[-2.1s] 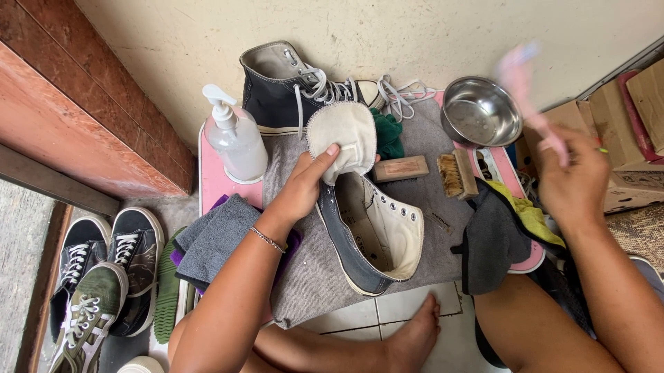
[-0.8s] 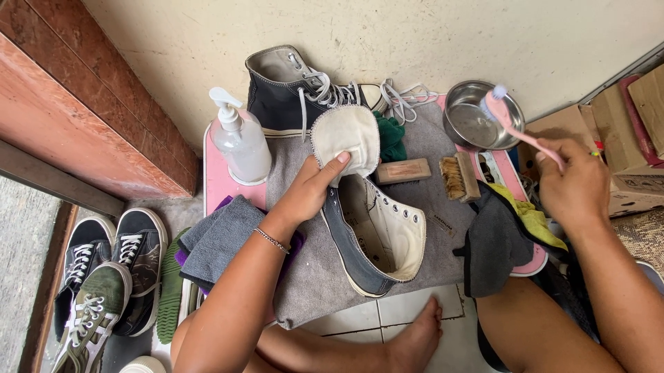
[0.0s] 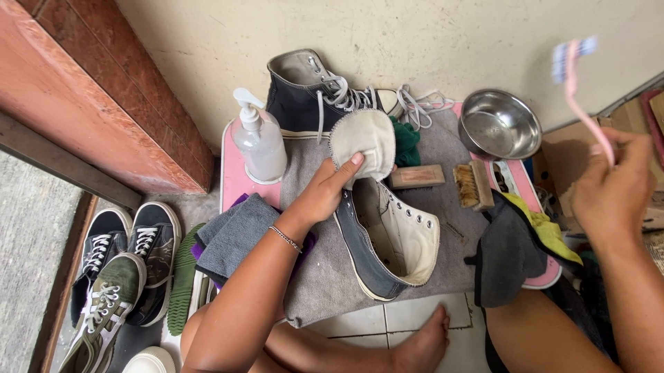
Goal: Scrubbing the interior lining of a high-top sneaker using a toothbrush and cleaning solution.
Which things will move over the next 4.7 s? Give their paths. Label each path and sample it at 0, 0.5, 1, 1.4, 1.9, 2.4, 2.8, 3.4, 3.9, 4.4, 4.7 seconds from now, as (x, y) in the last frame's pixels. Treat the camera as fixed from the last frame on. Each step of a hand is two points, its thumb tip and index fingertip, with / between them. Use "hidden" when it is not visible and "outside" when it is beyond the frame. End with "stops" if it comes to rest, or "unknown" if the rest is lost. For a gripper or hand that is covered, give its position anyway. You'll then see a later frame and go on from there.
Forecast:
unlaced dark high-top sneaker: (381, 218) (380, 218) (380, 216) (378, 214) (378, 213) (389, 214) (487, 235) (396, 248) (359, 221) (364, 212) (364, 206)
pink long-handled brush: (579, 110) (559, 128) (480, 214) (447, 244) (461, 166) (440, 167) (622, 157) (532, 90) (434, 80) (404, 108) (408, 140)
left hand: (360, 157)/(370, 171) (339, 148)/(350, 160) (357, 155)/(374, 152) (361, 159)/(375, 159) (349, 145)/(334, 174) (336, 138)/(324, 161) (386, 186)/(393, 154) (346, 162)/(384, 131) (362, 170)/(359, 128) (337, 169)/(347, 112) (336, 171)/(347, 109)
right hand: (600, 149)/(607, 138) (588, 155)/(590, 151) (544, 233)/(528, 211) (499, 259)/(483, 235) (487, 217)/(517, 239) (451, 234)/(461, 220) (560, 187)/(546, 191) (426, 183)/(492, 165) (404, 129)/(408, 117) (395, 169)/(421, 166) (432, 175)/(461, 196)

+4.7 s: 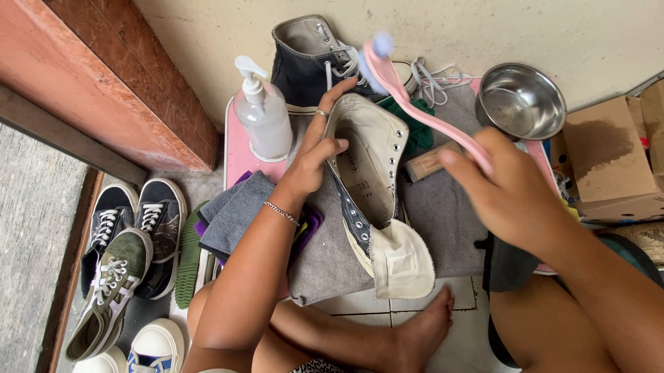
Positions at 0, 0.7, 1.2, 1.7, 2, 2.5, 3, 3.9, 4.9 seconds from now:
pink long-handled brush: (420, 116) (385, 192) (380, 209) (375, 216) (385, 213) (388, 213) (378, 197) (366, 173) (386, 206)
left hand: (342, 149)/(355, 81) (336, 116)/(360, 101) (323, 119)/(326, 138) (324, 127)/(332, 131) (322, 123)/(332, 132) (323, 119)/(327, 135) (325, 117)/(323, 133) (329, 116)/(343, 125) (326, 116)/(335, 133)
right hand: (445, 154)/(476, 178) (414, 224)/(409, 200) (418, 249)/(410, 221) (414, 263)/(395, 228) (430, 255)/(413, 228) (432, 265)/(414, 232) (412, 232)/(410, 214) (394, 204)/(396, 200) (421, 239)/(416, 219)

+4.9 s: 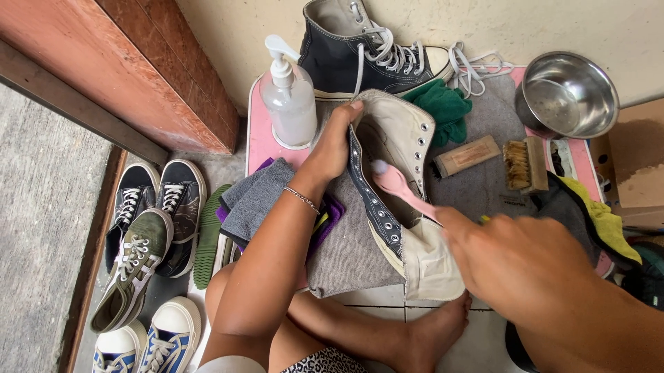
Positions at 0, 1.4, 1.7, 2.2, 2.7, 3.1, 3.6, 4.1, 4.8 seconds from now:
pink long-handled brush: (417, 202) (396, 162) (410, 210) (421, 219) (429, 210) (419, 187) (411, 197) (431, 218) (404, 195)
left hand: (359, 102)/(368, 122) (359, 102)/(372, 120) (357, 110)/(373, 109) (359, 102)/(379, 117) (359, 103)/(368, 123) (362, 103)/(374, 108) (360, 103)/(370, 110) (360, 103)/(378, 120) (358, 103)/(367, 129)
right hand: (454, 239)/(449, 218) (427, 190)/(423, 169) (450, 237)/(449, 223) (483, 270)/(451, 230) (489, 257)/(464, 227) (470, 216)/(455, 202) (453, 223)/(445, 220) (478, 247)/(480, 231) (446, 221)/(442, 211)

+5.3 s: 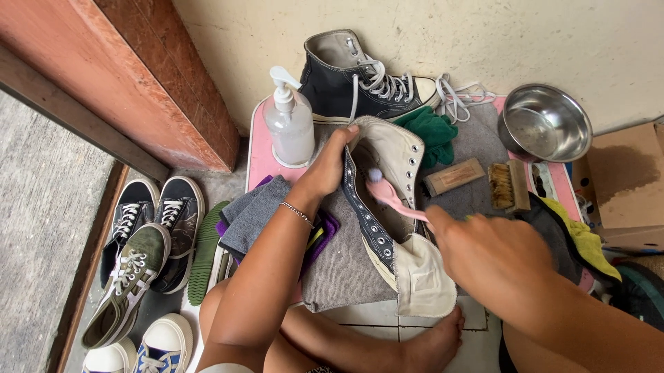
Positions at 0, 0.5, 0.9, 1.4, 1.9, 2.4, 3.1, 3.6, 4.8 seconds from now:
pink long-handled brush: (407, 211) (394, 192) (398, 213) (401, 216) (420, 255) (401, 217) (406, 208) (397, 186) (463, 201)
left hand: (358, 124)/(370, 136) (360, 121)/(373, 128) (352, 125)/(369, 139) (352, 124)/(364, 143) (350, 125)/(365, 141) (350, 125)/(363, 141) (363, 117)/(377, 130) (353, 124)/(370, 152) (351, 121)/(377, 137)
right hand: (449, 229)/(448, 232) (432, 211)/(427, 210) (446, 245)/(432, 234) (438, 235)/(440, 233) (481, 302)/(453, 273) (454, 254)/(434, 231) (453, 241)/(432, 216) (428, 207)/(429, 198) (526, 210)/(510, 207)

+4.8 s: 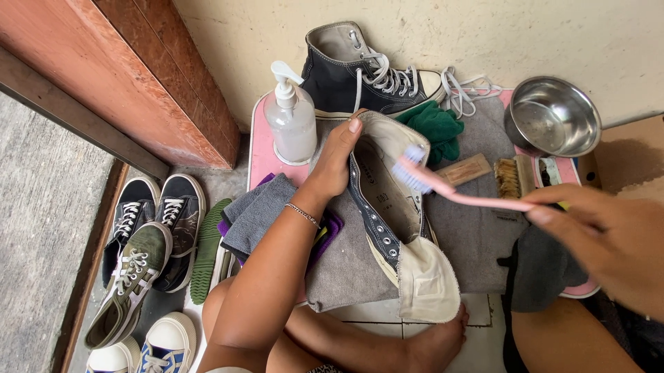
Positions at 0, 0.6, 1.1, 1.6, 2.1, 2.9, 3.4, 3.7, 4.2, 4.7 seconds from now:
pink long-handled brush: (472, 200) (604, 126) (564, 139) (557, 141) (572, 134) (562, 154) (588, 134) (577, 145) (612, 116) (621, 118)
left hand: (357, 119)/(383, 135) (362, 128)/(384, 123) stops
right hand: (538, 210)/(520, 206) (633, 154)/(635, 145) (581, 159)/(586, 152) (575, 161)/(578, 155) (591, 155)/(578, 157) (568, 162)/(550, 171) (595, 147)/(566, 155) (587, 159)/(560, 169) (638, 148)/(637, 135) (645, 145)/(643, 138)

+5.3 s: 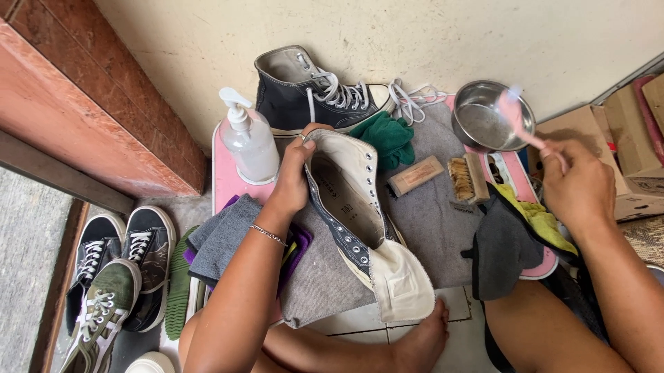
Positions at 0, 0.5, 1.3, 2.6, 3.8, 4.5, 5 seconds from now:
pink long-handled brush: (529, 138) (513, 106) (373, 222) (383, 179) (394, 162) (406, 184) (401, 182)
left hand: (312, 140)/(337, 137) (302, 136)/(336, 133) (299, 138)/(331, 135) (288, 130)/(331, 147) (314, 134)/(338, 140) (308, 139)/(338, 138) (304, 140)/(336, 137)
right hand: (550, 153)/(546, 151) (549, 139)/(547, 135) (425, 242)/(415, 247) (458, 164)/(442, 166) (442, 181)/(420, 173) (459, 203)/(441, 184) (453, 202)/(433, 185)

